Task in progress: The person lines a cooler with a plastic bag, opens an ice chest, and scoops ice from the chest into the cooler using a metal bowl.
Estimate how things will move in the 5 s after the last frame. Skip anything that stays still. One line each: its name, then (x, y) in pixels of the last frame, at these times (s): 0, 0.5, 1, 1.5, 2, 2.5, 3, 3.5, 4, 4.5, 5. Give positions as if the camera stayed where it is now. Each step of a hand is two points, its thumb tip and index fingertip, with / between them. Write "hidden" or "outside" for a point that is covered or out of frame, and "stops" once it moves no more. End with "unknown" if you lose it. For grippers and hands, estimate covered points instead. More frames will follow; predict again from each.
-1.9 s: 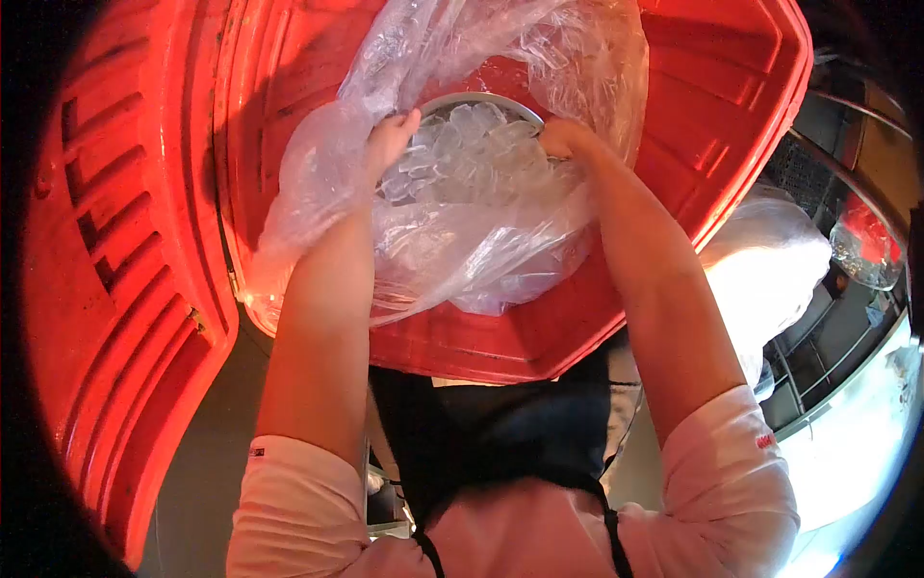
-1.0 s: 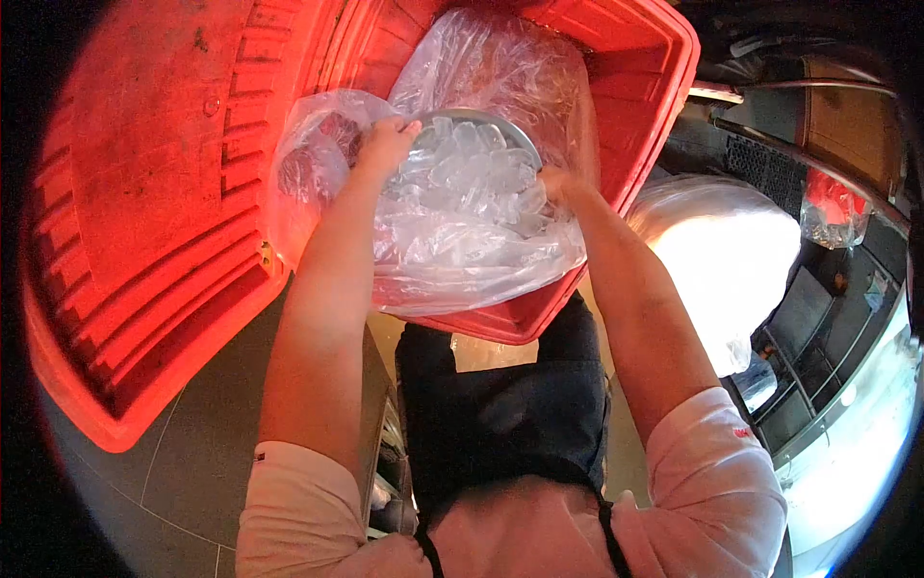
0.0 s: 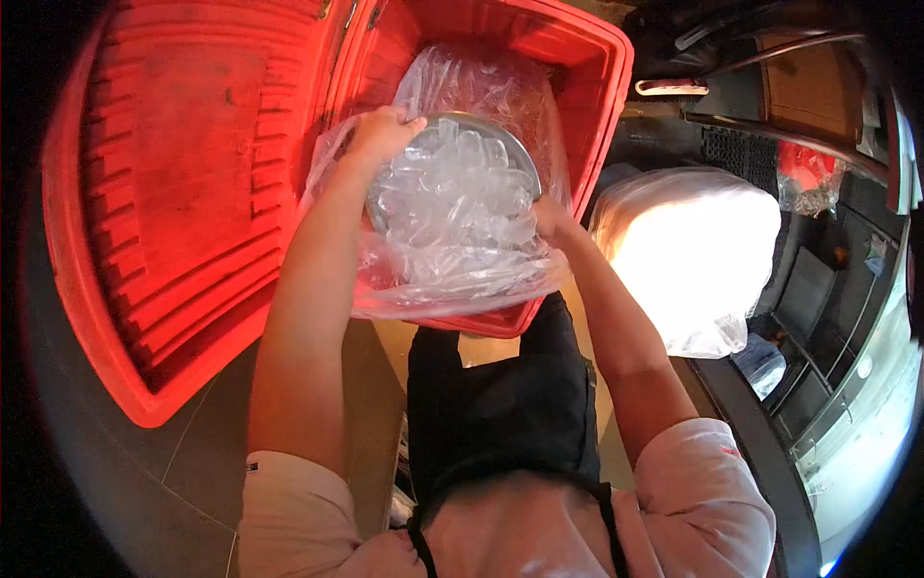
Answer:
perforated metal bowl: (453, 192) (456, 202) (501, 172) (502, 196) (678, 269) (756, 317) (703, 264) (768, 309) (673, 392) (564, 407) (664, 293)
clear plastic liner bag: (686, 260) (686, 260) (686, 260) (686, 260) (686, 260) (686, 260) (686, 260) (686, 260) (686, 260) (686, 260) (704, 251)
left hand: (422, 122)/(397, 130) (443, 125)/(417, 124) (526, 72)/(485, 57) (542, 101)/(509, 71) (763, 187)/(748, 132) (813, 298)/(810, 264) (636, 280)/(629, 237) (617, 320)/(611, 270) (574, 480)/(577, 450) (498, 456)/(529, 454) (651, 362)/(655, 341)
right hand: (513, 215)/(518, 219) (507, 236)/(509, 233) (542, 228)/(532, 220) (530, 254)/(521, 238) (663, 348)/(655, 328) (720, 354)/(718, 344) (702, 288)/(705, 286) (749, 350)/(777, 343) (642, 466)/(654, 432) (666, 468)/(680, 430) (781, 307)/(778, 306)

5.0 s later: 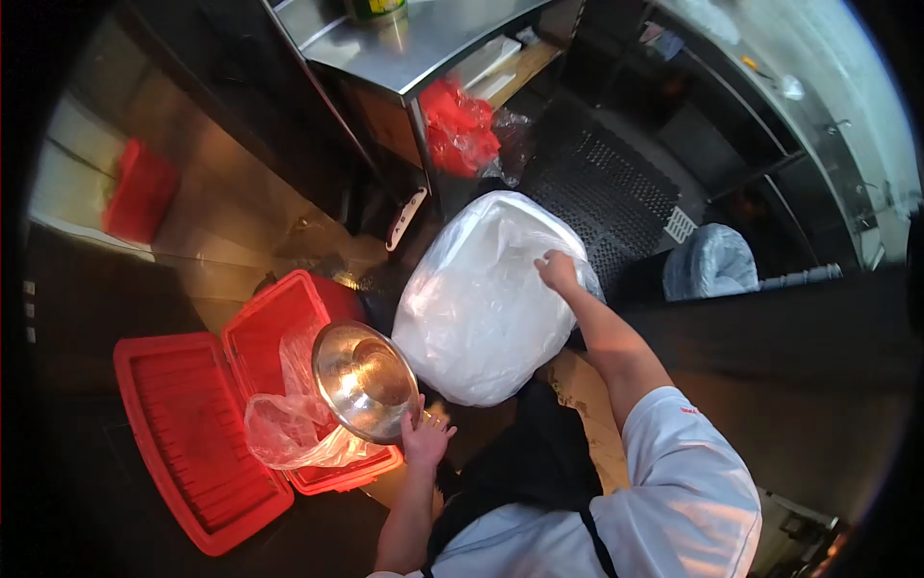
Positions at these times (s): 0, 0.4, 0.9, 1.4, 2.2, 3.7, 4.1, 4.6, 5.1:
perforated metal bowl: (365, 380) (411, 368) (369, 361) (343, 370) (344, 392) (380, 370) (378, 387) (431, 357) (286, 425)
clear plastic ice bag: (299, 412) (299, 412) (299, 412) (299, 412) (299, 412) (299, 412) (299, 412) (299, 412) (323, 417)
clear plastic liner bag: (491, 296) (493, 297) (491, 297) (518, 277) (505, 287) (521, 293) (510, 290) (521, 256) (521, 256)
left hand: (405, 411)/(422, 397) (446, 379)/(452, 370) (417, 370)/(420, 359) (409, 393)/(414, 381) (401, 403)/(402, 393) (414, 401)/(416, 397) (418, 416)/(417, 409) (443, 417)/(435, 409) (269, 471)/(274, 463)
right hand: (534, 263)/(544, 260) (542, 251)/(550, 235) (540, 229)/(537, 244) (628, 121)/(627, 138) (482, 207)/(485, 203) (558, 325)/(545, 318) (448, 239)/(447, 237) (481, 350)/(475, 343) (316, 410)/(285, 398)

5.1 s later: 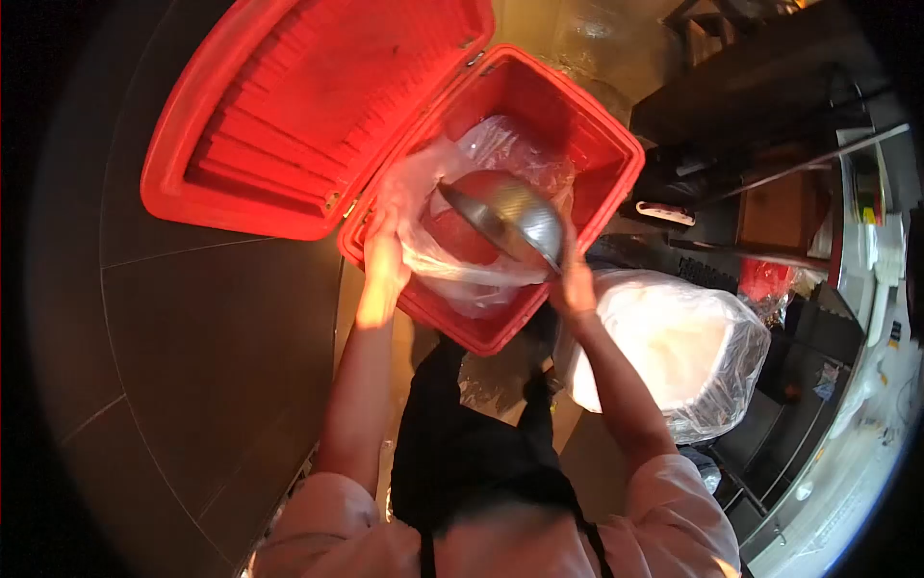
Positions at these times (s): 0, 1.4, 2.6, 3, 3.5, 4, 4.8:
perforated metal bowl: (505, 220) (484, 187) (473, 239) (470, 229) (476, 226) (479, 230) (491, 208)
clear plastic ice bag: (474, 224) (449, 216) (434, 229) (406, 272) stops
left hand: (387, 208)/(396, 202) (384, 286)/(384, 264) (387, 235)/(366, 242) (512, 173)/(511, 169) (479, 186)/(467, 190) (464, 188)/(454, 200) (448, 171)/(442, 181)
right hand: (559, 264)/(571, 222) (485, 174)/(473, 158) (503, 240)/(499, 235) (496, 248)/(494, 244) (504, 225)/(502, 224) (511, 245)/(513, 248) (532, 232)/(530, 234)

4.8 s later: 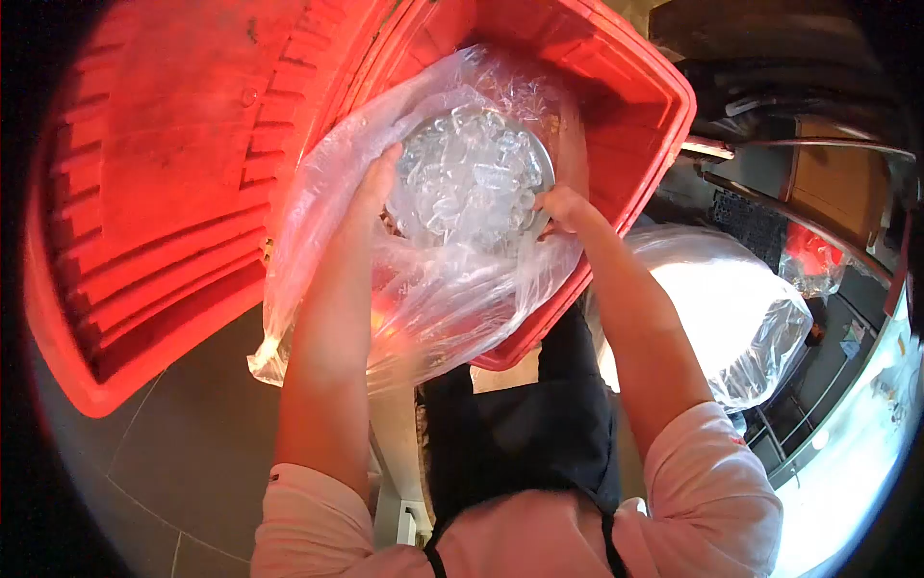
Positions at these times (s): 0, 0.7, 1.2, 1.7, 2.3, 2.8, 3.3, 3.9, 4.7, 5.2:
perforated metal bowl: (469, 182) (468, 202) (442, 223) (409, 301) (365, 363) (374, 346) (418, 326) (747, 417) (745, 380) (742, 381)
clear plastic liner bag: (707, 311) (707, 311) (707, 311) (707, 311) (707, 311) (707, 311) (707, 311) (707, 311) (696, 328) (707, 274)
left hand: (395, 147)/(397, 155) (390, 131)/(400, 123) (372, 122)/(390, 124) (307, 145)/(354, 133) (150, 187)/(209, 189) (184, 187)/(235, 178) (310, 191)/(356, 170) (795, 396)/(787, 369) (635, 399)/(635, 391) (489, 362)/(441, 343)
right hand: (532, 206)/(531, 205) (532, 252)/(531, 237) (511, 278)/(508, 265) (501, 366)/(496, 352) (484, 426)/(488, 377) (474, 407)/(484, 371) (489, 370)/(482, 343) (730, 441)/(727, 429) (738, 411)/(761, 405) (709, 432)/(720, 418)

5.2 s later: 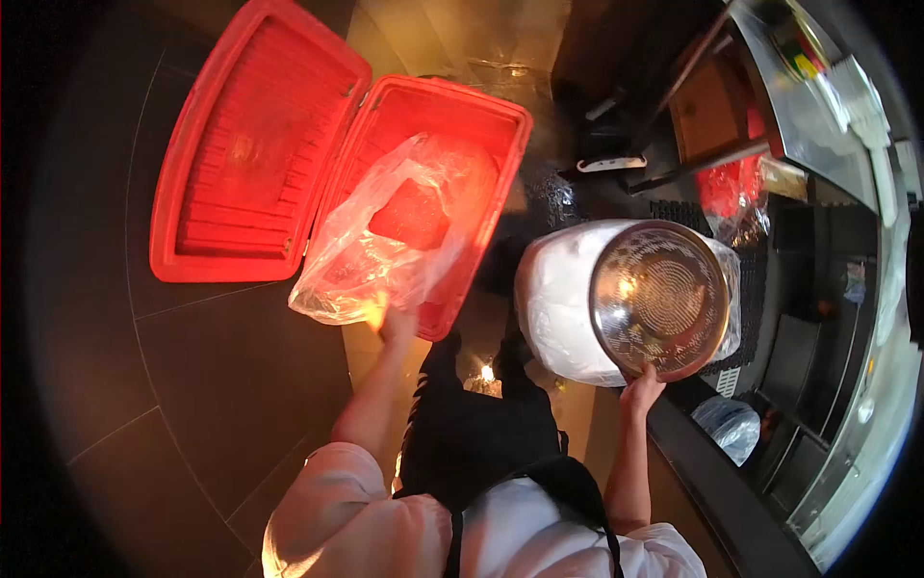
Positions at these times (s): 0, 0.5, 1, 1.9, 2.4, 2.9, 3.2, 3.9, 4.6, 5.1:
perforated metal bowl: (658, 301) (425, 204) (405, 228) (414, 228) (418, 228) (423, 243) (415, 234) (423, 241) (414, 233) (408, 213)
clear plastic ice bag: (390, 238) (396, 242) (392, 235) (377, 271) (359, 291) (394, 254) stops
left hand: (414, 300)/(380, 283) (315, 246)/(312, 240) (306, 219)/(324, 217) (262, 247)/(285, 236) (270, 248)/(276, 252) (264, 215)/(245, 215) (418, 174)/(425, 173) (384, 228)/(379, 232) (363, 220)/(367, 226) (349, 194)/(357, 196)
right hand: (646, 360)/(658, 348) (463, 230)/(478, 198) (405, 198)/(421, 187) (424, 160)/(423, 154) (438, 204)/(437, 202) (447, 236)/(444, 232) (436, 233)/(439, 225) (448, 239)/(452, 240) (456, 229)/(460, 235) (450, 214)/(453, 218)

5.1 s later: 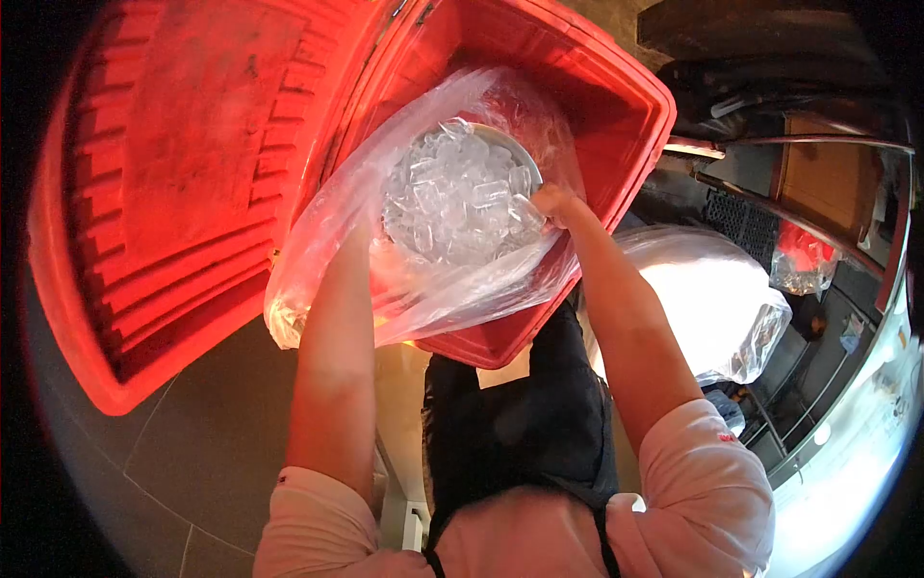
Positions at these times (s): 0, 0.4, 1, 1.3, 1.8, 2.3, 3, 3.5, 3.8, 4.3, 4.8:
perforated metal bowl: (462, 198) (468, 200) (467, 204) (464, 192) (481, 226) (483, 271) (438, 518) (425, 409) (512, 409) (696, 414) (713, 357)
clear plastic liner bag: (696, 303) (696, 303) (696, 303) (696, 303) (696, 303) (696, 303) (696, 303) (696, 303) (696, 303) (696, 303) (711, 347)
left hand: (368, 164)/(377, 161) (370, 175)/(384, 173) (369, 169)/(379, 153) (360, 161)/(382, 154) (368, 197)/(382, 183) (320, 212)/(344, 191) (120, 492)/(197, 524) (200, 348)/(262, 339) (379, 371)/(426, 354) (719, 367)/(709, 360) (693, 367)/(683, 349)
right hand: (525, 207)/(525, 209) (540, 200)/(547, 202) (553, 192)/(557, 202) (558, 185)/(559, 199) (579, 208)/(580, 223) (627, 264)/(623, 265) (683, 482)/(641, 469) (578, 400)/(584, 378) (613, 404)/(607, 387) (719, 434)/(706, 431) (722, 356)/(719, 355)

